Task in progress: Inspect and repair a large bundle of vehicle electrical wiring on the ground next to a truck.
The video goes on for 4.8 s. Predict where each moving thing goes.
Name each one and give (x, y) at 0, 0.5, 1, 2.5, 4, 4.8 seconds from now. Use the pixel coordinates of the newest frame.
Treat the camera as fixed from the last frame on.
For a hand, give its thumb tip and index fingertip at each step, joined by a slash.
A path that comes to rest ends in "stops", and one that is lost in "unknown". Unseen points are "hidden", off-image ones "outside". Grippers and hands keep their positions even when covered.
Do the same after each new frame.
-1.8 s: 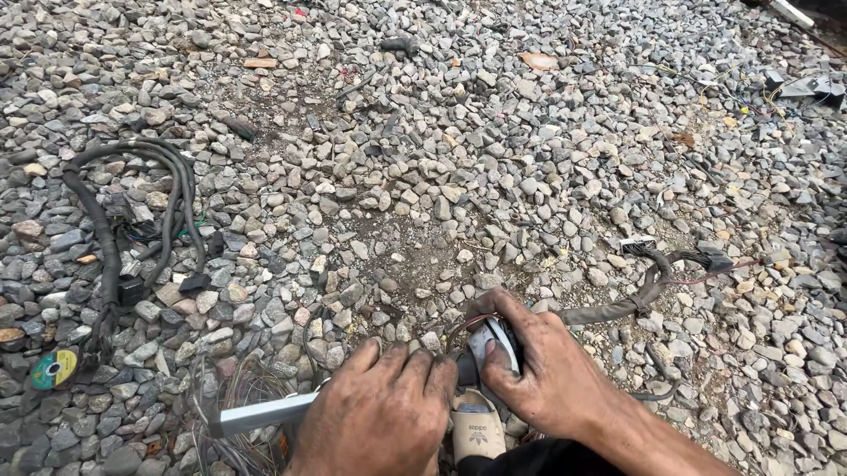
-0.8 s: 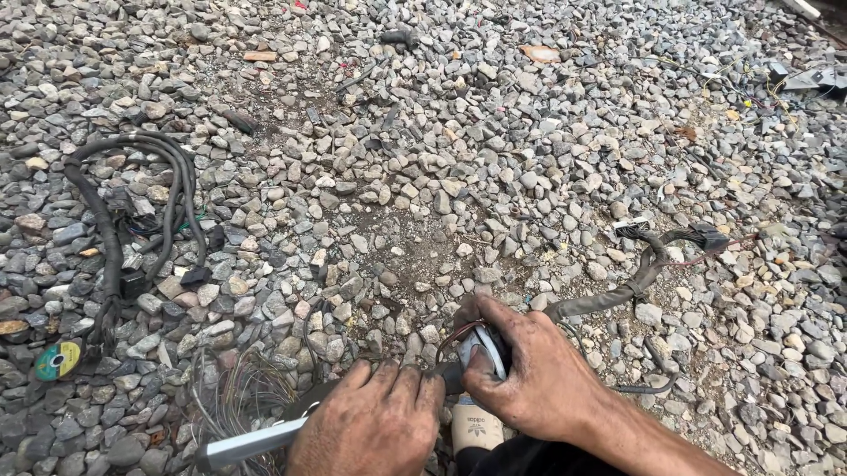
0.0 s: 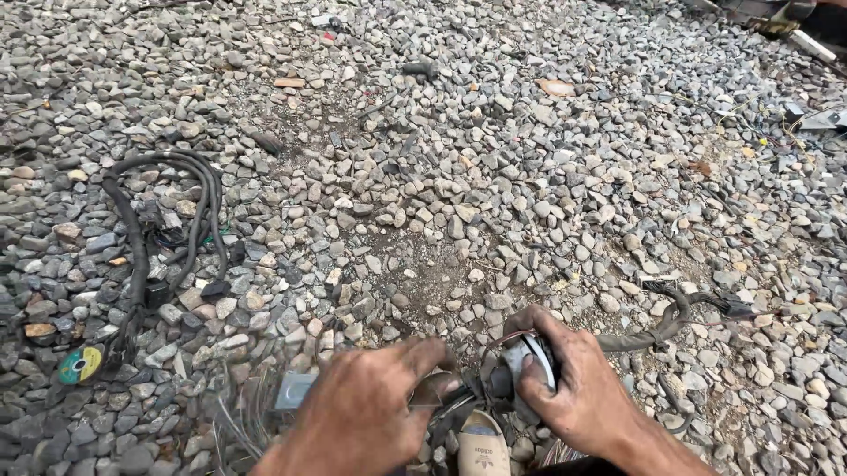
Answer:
wiring harness with grey rubber grommet: (525, 370) (514, 396) (521, 400) (544, 406) (554, 418) (532, 386)
silver utility knife: (307, 393) (341, 383) hidden hidden hidden hidden
left hand: (433, 376)/(430, 360) (461, 422)/(455, 415) (474, 389)/(485, 399) (533, 404)/(531, 418) (510, 397)/(513, 414) (480, 368)/(480, 382)
right hand: (532, 372)/(515, 335) (528, 405)/(504, 352) (532, 398)/(509, 353) (551, 398)/(528, 364) (597, 453)/(579, 428) (568, 416)/(561, 394)

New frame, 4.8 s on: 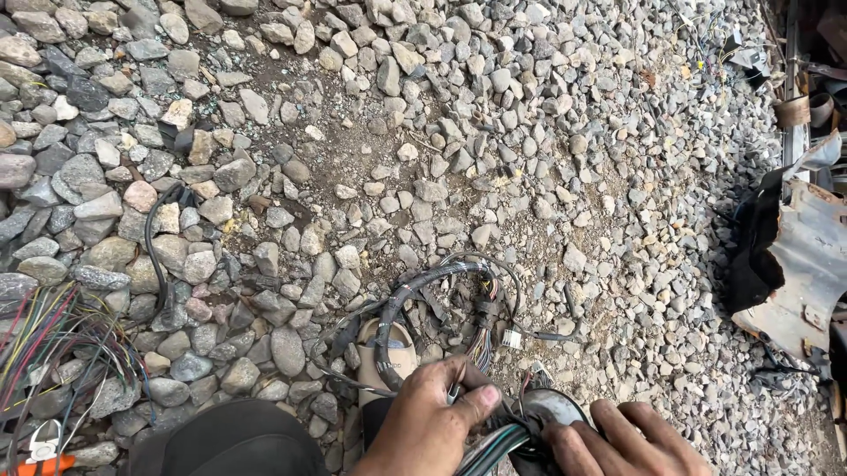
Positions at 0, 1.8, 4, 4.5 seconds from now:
wiring harness with grey rubber grommet: (545, 418) (503, 404) (240, 251) (309, 259)
left hand: (491, 391)/(482, 403) (339, 453)/(330, 399) unknown
right hand: (564, 446)/(570, 426) (545, 466)/(479, 354) (248, 301)/(207, 198) (330, 274)/(308, 243)

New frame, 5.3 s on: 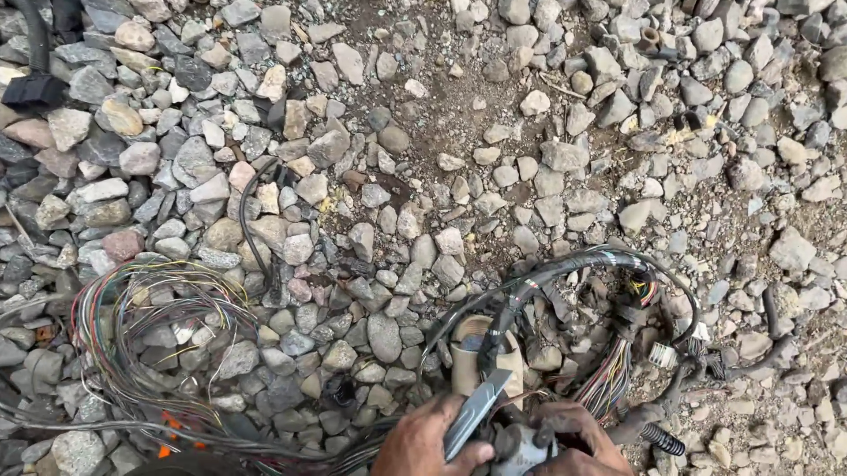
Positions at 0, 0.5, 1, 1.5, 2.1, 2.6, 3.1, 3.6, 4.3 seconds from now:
wiring harness with grey rubber grommet: (524, 450) outside outside outside outside outside outside stops
silver utility knife: (470, 420) (476, 455) outside (473, 444) (463, 436) outside (348, 449) (367, 447) outside
left hand: (490, 443)/(467, 406) outside/(481, 444) outside/(453, 468) (455, 469)/(445, 423) (470, 455)/(443, 429) outside/(440, 456) outside/(471, 475) outside/(497, 474) outside
right hand: (558, 454)/(542, 431) (547, 470)/(522, 444) outside/(524, 445) outside/(535, 442) outside/(521, 421) outside/(536, 441) outside/(547, 458) outside/(543, 457) outside/(540, 448)

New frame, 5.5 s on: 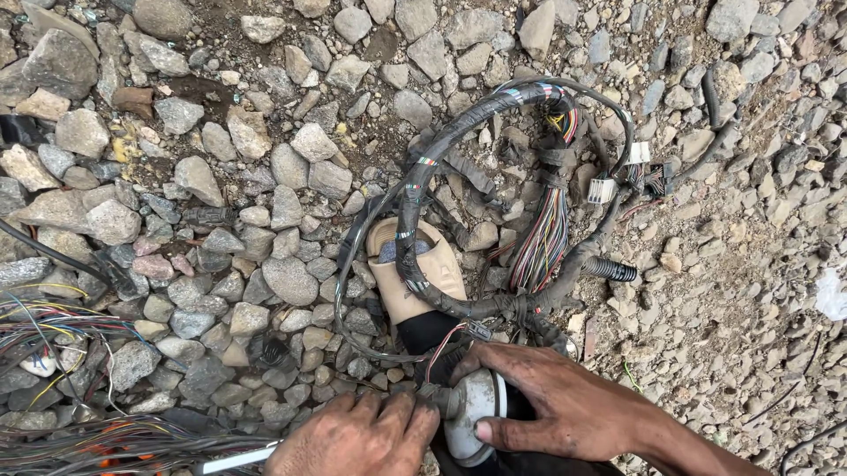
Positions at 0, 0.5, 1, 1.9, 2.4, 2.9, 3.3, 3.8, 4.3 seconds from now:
silver utility knife: (251, 459) (230, 465) (289, 404) (311, 349) (319, 338) (319, 361) (305, 349) (338, 325) (430, 396)
left hand: (407, 441)/(409, 407) (404, 441)/(399, 421) (423, 432)/(415, 400) (437, 451)/(407, 408) (425, 442)/(406, 402) (430, 430)/(417, 401) (426, 440)/(412, 417) (423, 422)/(413, 396) (428, 436)/(410, 409)
right hand: (488, 435)/(481, 350) (495, 429)/(476, 356) (494, 440)/(484, 351) (492, 444)/(473, 348) (485, 443)/(469, 362) (476, 436)/(462, 371) (480, 447)/(461, 371) (490, 444)/(482, 348) (478, 445)/(460, 371)

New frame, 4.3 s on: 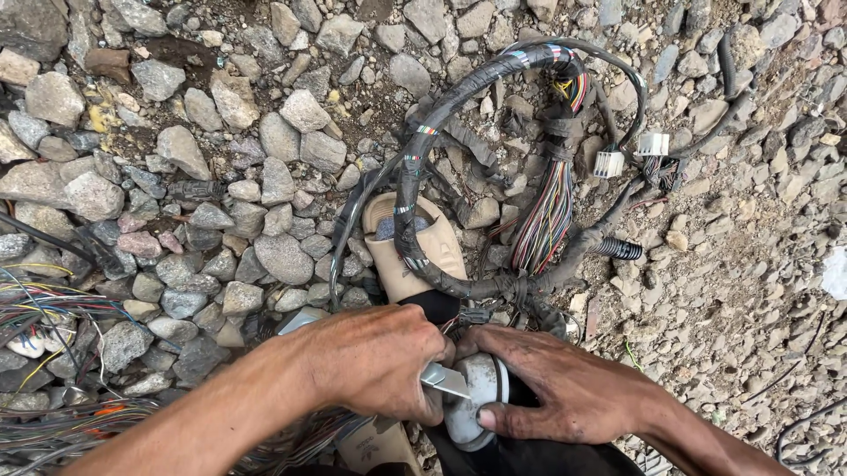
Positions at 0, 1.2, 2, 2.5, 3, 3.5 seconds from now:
wiring harness with grey rubber grommet: (476, 399) (468, 401) (465, 406) (472, 394) (471, 298) (459, 309)
silver utility knife: (431, 374) (427, 372) (320, 413) (323, 391) (378, 317) (304, 407)
left hand: (429, 414)/(410, 387) (440, 420)/(411, 389) (427, 368)/(404, 380) (428, 360)/(397, 381) (377, 361)/(385, 311) (364, 332)/(381, 298)
right hand: (481, 424)/(463, 349) (472, 426)/(456, 361) (484, 422)/(470, 341) (484, 406)/(479, 323) (521, 230)/(464, 226) (508, 214)/(443, 228)

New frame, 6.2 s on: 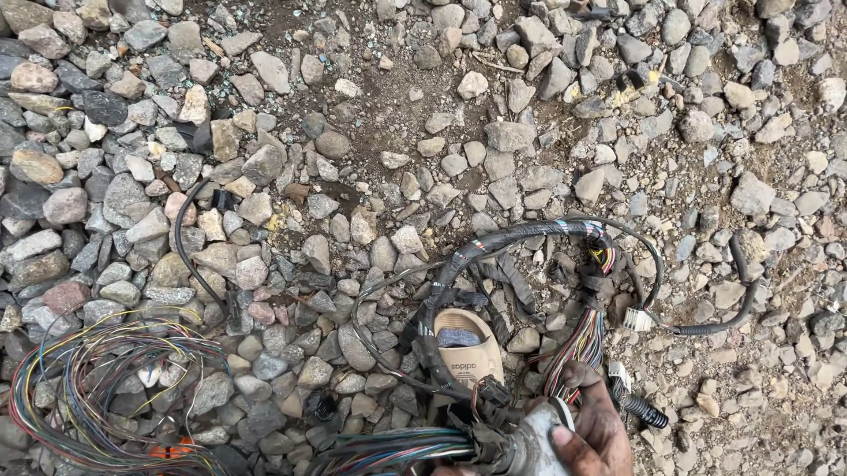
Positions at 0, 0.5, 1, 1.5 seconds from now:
silver utility knife: hidden hidden (297, 475) (341, 451)
right hand: (561, 431)/(566, 370) (556, 435)/(573, 380) (534, 422)/(543, 375) (525, 450)/(526, 388)

